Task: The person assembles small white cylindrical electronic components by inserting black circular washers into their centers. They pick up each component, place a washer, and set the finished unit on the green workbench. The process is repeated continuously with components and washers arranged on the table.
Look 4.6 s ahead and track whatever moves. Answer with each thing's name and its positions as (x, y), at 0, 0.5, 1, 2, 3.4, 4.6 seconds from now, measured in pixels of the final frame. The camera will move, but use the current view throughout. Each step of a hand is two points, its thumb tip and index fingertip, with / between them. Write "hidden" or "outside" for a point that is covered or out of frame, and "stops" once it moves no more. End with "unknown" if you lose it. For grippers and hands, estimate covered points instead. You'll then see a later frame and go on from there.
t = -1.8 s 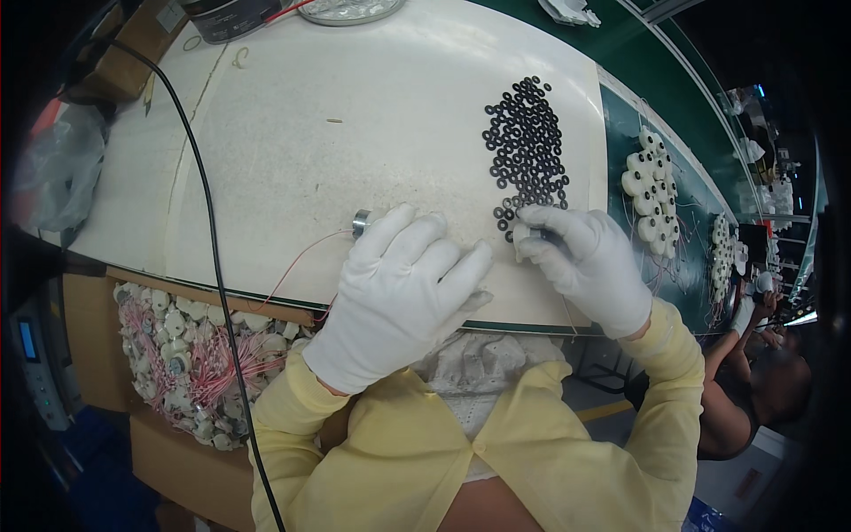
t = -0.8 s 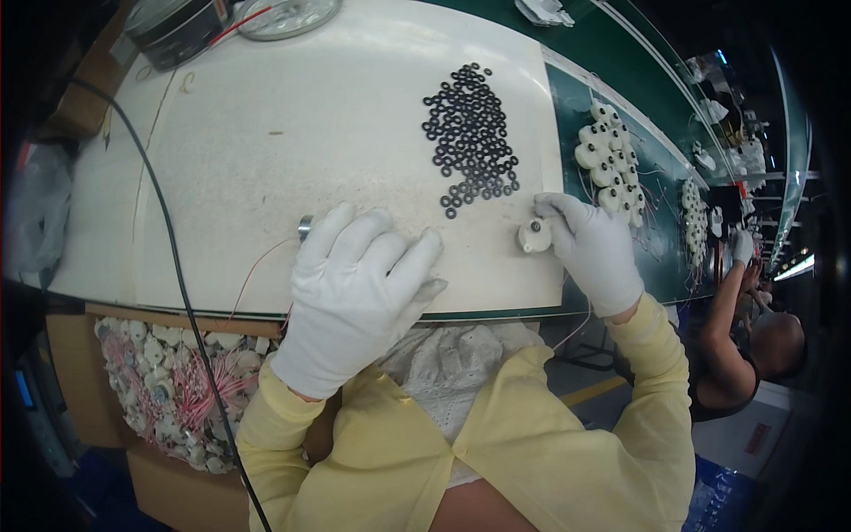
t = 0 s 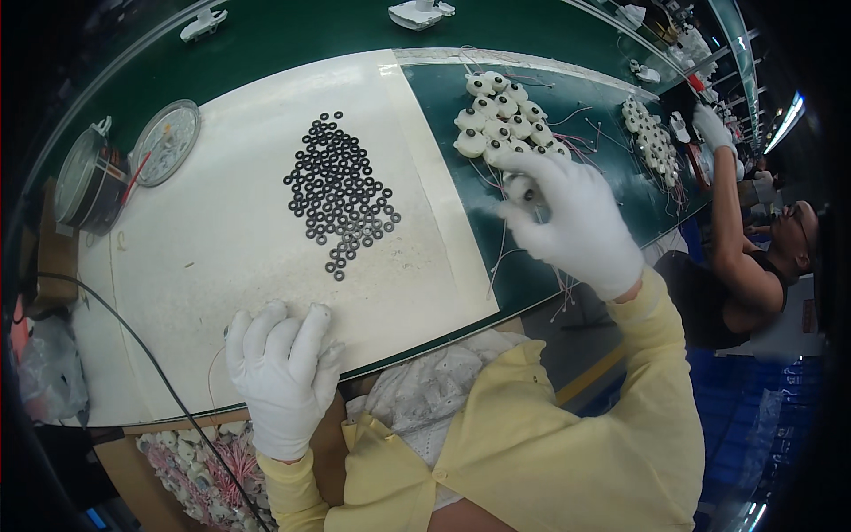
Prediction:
white cylindrical motor with wires: (520, 189) (464, 174) (473, 166) stops
white cylindrical motor with wires: hidden hidden hidden (404, 281) (424, 276) (424, 276)
white cylindrical motor with wires: hidden hidden (242, 335) (257, 324) (253, 330) (251, 328)
left hand: (324, 342)/(319, 308) (322, 342)/(318, 309) (327, 371)/(321, 350) (266, 314)/(246, 301) (264, 317)/(242, 304) (258, 320)/(241, 302)
right hand: (505, 207)/(504, 168) (460, 191)/(462, 152) (498, 193)/(483, 131) (405, 280)/(373, 262) (462, 300)/(467, 285) (543, 297)/(539, 251)

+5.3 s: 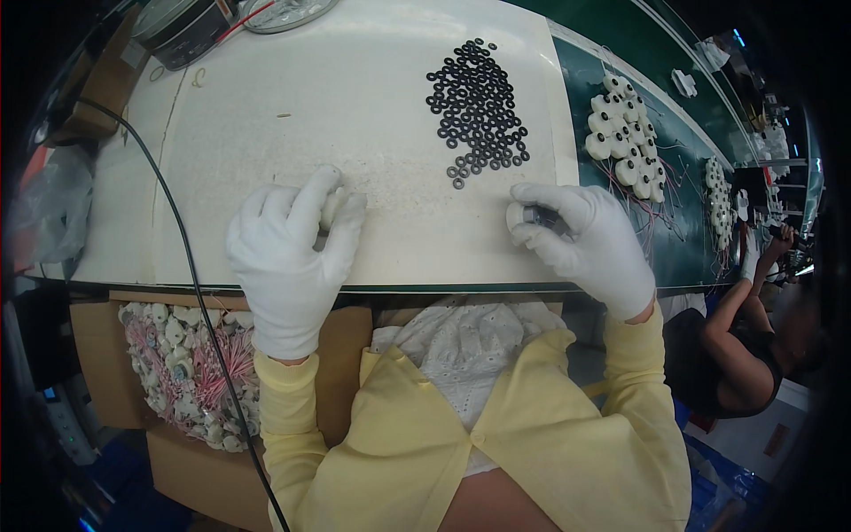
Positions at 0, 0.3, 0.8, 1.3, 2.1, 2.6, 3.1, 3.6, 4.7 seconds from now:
white cylindrical motor with wires: (527, 217) (514, 206) (484, 181) (495, 205) (501, 205) (543, 206) (565, 222) (611, 169) (611, 169)
white cylindrical motor with wires: (334, 207) (336, 207) (339, 208) (337, 207) (330, 206) (319, 216) (313, 213) (310, 228) (599, 238)
left hand: (350, 200)/(333, 182) (345, 203)/(333, 176) (350, 202)/(335, 178) (347, 204)/(334, 176) (342, 201)/(332, 176) (327, 206)/(321, 177) (319, 206)/(315, 179) (309, 215)/(301, 174) (261, 363)/(232, 342)
right hand: (519, 231)/(517, 201) (518, 218)/(503, 177) (497, 190)/(478, 165) (526, 207)/(515, 196) (506, 217)/(500, 193) (597, 219)/(599, 203) (557, 230)/(576, 224) (587, 238)/(600, 211) (615, 261)/(588, 189)

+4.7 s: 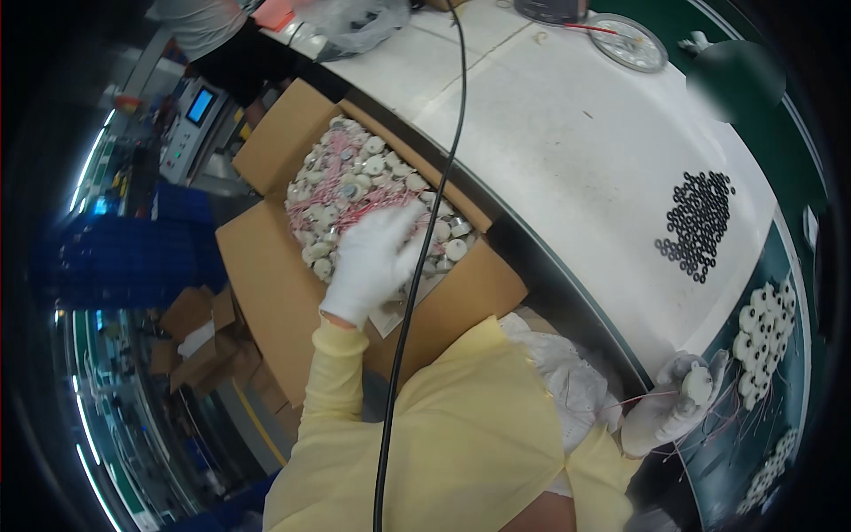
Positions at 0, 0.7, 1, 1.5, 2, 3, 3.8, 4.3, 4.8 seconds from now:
white cylindrical motor with wires: (697, 386) (676, 375) (667, 380) (654, 378) (650, 376) (629, 356) (690, 426) (722, 346) (710, 305)
bundle of white motors with pink wires: (392, 233) (387, 229) (382, 230) (317, 241) (183, 20) (527, 47) (531, 65) stops
left hand: (422, 238)/(419, 206) (390, 241)/(382, 229) (407, 258)/(404, 262) (173, 224)/(194, 238) unknown
right hand: (695, 404)/(717, 349) (668, 399)/(689, 331) (652, 404)/(681, 332) (633, 403)/(661, 333) (629, 398)/(653, 329) (605, 360)/(658, 323) (701, 434)/(705, 380) (736, 345)/(733, 323) (708, 313)/(719, 288)

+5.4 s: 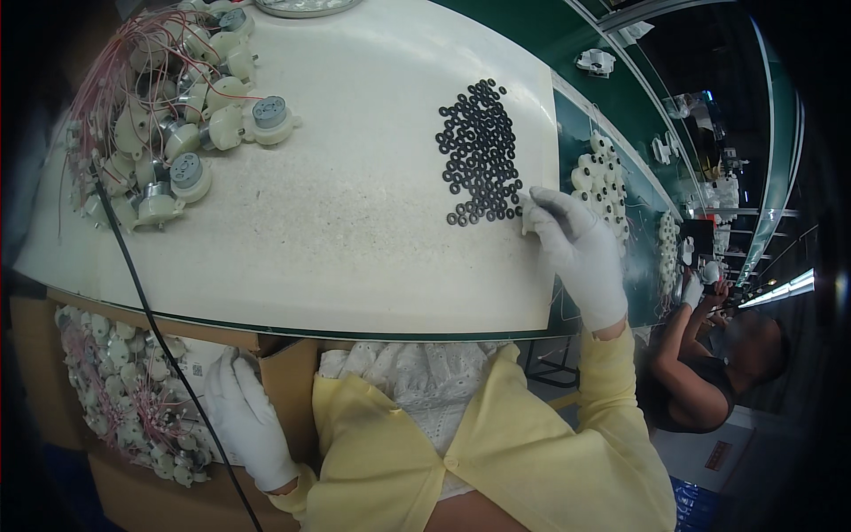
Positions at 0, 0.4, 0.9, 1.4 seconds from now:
white cylindrical motor with wires: (532, 215) (531, 205) (529, 209) (533, 237)
right hand: (535, 217)/(529, 198) (537, 218)/(528, 197) (537, 220)/(523, 199) (555, 246)/(534, 232)

